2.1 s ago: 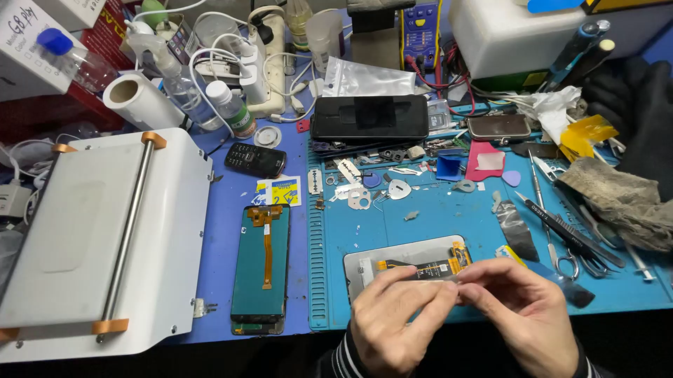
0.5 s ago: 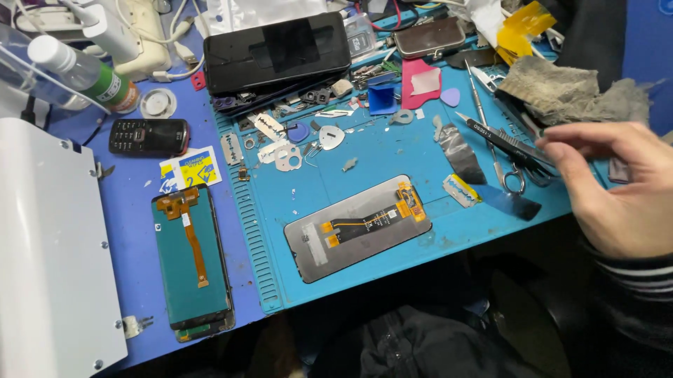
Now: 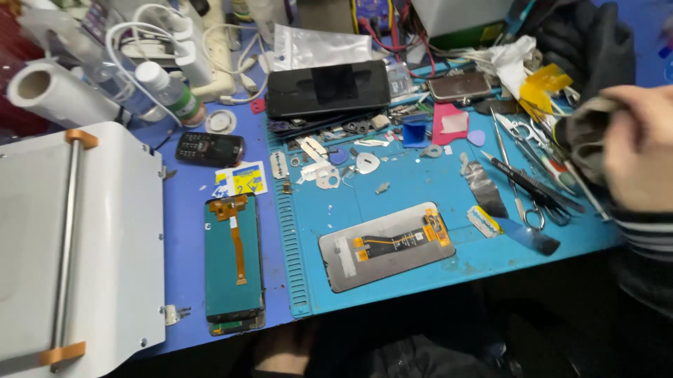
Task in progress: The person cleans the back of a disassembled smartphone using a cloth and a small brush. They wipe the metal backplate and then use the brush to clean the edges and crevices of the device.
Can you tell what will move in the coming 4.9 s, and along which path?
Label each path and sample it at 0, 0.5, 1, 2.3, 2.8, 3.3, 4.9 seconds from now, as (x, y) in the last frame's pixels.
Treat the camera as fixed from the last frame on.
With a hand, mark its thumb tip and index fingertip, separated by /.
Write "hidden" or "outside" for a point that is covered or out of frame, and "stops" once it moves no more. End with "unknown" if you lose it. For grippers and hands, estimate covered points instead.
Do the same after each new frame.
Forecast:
dirty grey cloth: (594, 131) (506, 236) outside outside outside outside outside

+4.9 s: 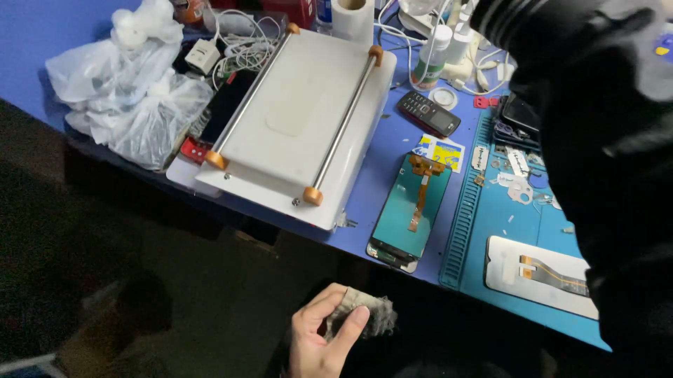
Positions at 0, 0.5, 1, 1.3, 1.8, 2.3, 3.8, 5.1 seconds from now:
dirty grey cloth: (365, 313) (374, 313) (511, 301) (550, 312) outside outside (560, 314) (548, 309)
left hand: (364, 306)/(367, 322) (381, 317)/(382, 321) (496, 297)/(506, 302) (551, 311)/(560, 302) (588, 370)/(557, 351) outside (533, 324)/(522, 289) (503, 290)/(503, 294)

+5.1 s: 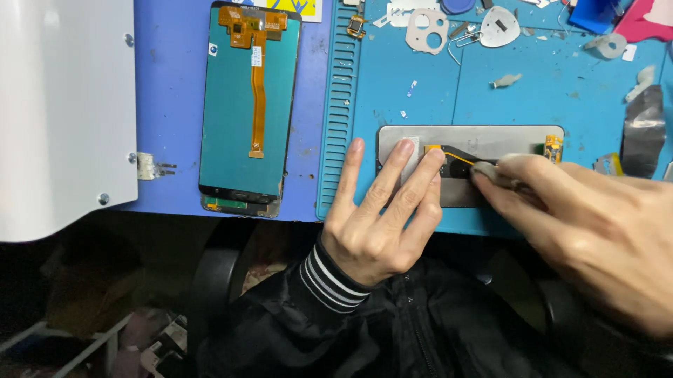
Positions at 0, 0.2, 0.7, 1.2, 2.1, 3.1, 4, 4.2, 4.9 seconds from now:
dirty grey cloth: (503, 176) (512, 176) (501, 177) (503, 172) (490, 171) (493, 171) (521, 171) (468, 169) (530, 184)
right hand: (539, 213)/(484, 169) (550, 208)/(495, 169) (551, 215)/(486, 170) (546, 205)/(489, 165) (532, 205)/(476, 164) (534, 195)/(479, 161) (563, 210)/(506, 159) (472, 181)/(469, 179) (559, 211)/(515, 174)

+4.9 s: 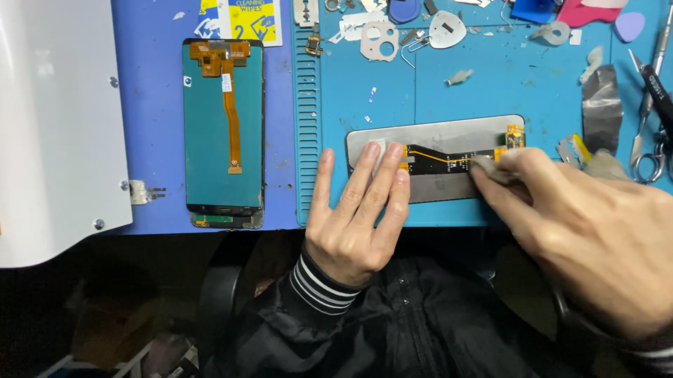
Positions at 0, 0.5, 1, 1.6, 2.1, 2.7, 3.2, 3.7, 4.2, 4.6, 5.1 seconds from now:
dirty grey cloth: (496, 171) (598, 215) (639, 204) (603, 198) (572, 193) (506, 224) (457, 210) (449, 197) (452, 194) (421, 189) (424, 180)
phone display with silver backplate: (436, 161) (436, 161) (436, 161) (436, 161) (452, 167) (448, 170) (457, 167) stops
left hand: (399, 181)/(405, 179) (399, 189)/(411, 174) (497, 256)/(453, 154) (507, 236)/(477, 193) (435, 181)/(433, 123) (408, 212)/(359, 126) (414, 212)/(376, 130) (400, 207)/(375, 133) (379, 197)/(373, 135) (376, 198)/(379, 141) (374, 199)/(382, 143)
right hand: (527, 195)/(481, 164) (609, 218)/(559, 176) (641, 202)/(617, 179) (583, 209)/(565, 182) (554, 201)/(534, 177) (518, 244)/(470, 212) (484, 235)/(428, 200) (480, 225)/(423, 191) (498, 224)/(429, 190) (452, 213)/(409, 191) (446, 199)/(401, 176)

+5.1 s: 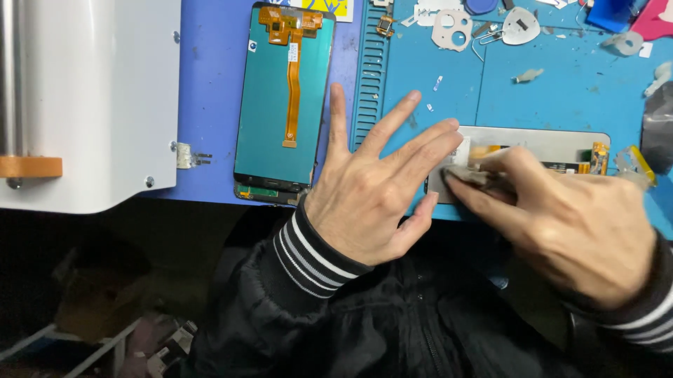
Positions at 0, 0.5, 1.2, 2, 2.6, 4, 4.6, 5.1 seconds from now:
dirty grey cloth: (478, 180) (478, 188) (506, 190) (501, 179) (468, 170) (486, 173) (481, 174) (488, 179)
left hand: (431, 191)/(458, 132) (435, 195)/(459, 132) (438, 194)/(456, 126) (436, 197)/(455, 125) (434, 197)/(453, 126) (434, 196)/(450, 126) (437, 202)/(448, 115) (436, 204)/(449, 118)
right hand: (500, 201)/(453, 172) (499, 208)/(451, 181) (538, 230)/(479, 181) (532, 218)/(474, 168) (471, 185)/(440, 152) (500, 205)/(461, 164) (502, 212)/(458, 171) (510, 213)/(466, 179)

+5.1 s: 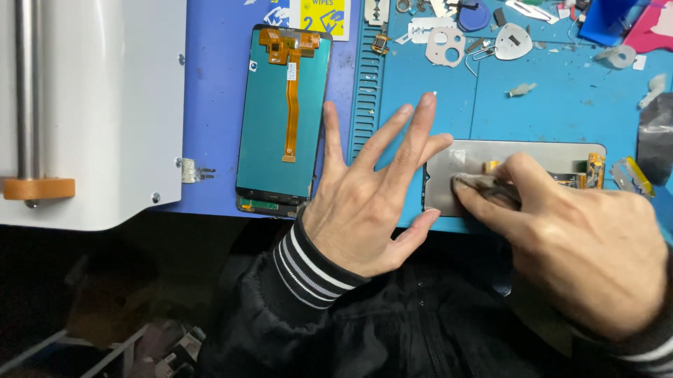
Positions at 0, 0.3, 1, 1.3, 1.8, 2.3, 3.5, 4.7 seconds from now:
dirty grey cloth: (487, 187) (466, 169) (490, 177) (486, 172) (487, 173) (489, 174) (478, 189) (463, 159)
left hand: (436, 212)/(446, 130) (434, 213)/(441, 128) (433, 211)/(441, 127) (433, 212)/(442, 129) (435, 214)/(441, 131) (433, 215)/(441, 130) (435, 212)/(440, 131) (433, 216)/(425, 117)
right hand: (509, 221)/(465, 187) (478, 190)/(447, 161) (511, 207)/(468, 172) (520, 197)/(463, 166) (520, 197)/(465, 168) (517, 197)/(466, 170) (501, 225)/(457, 183) (477, 176)/(447, 143)

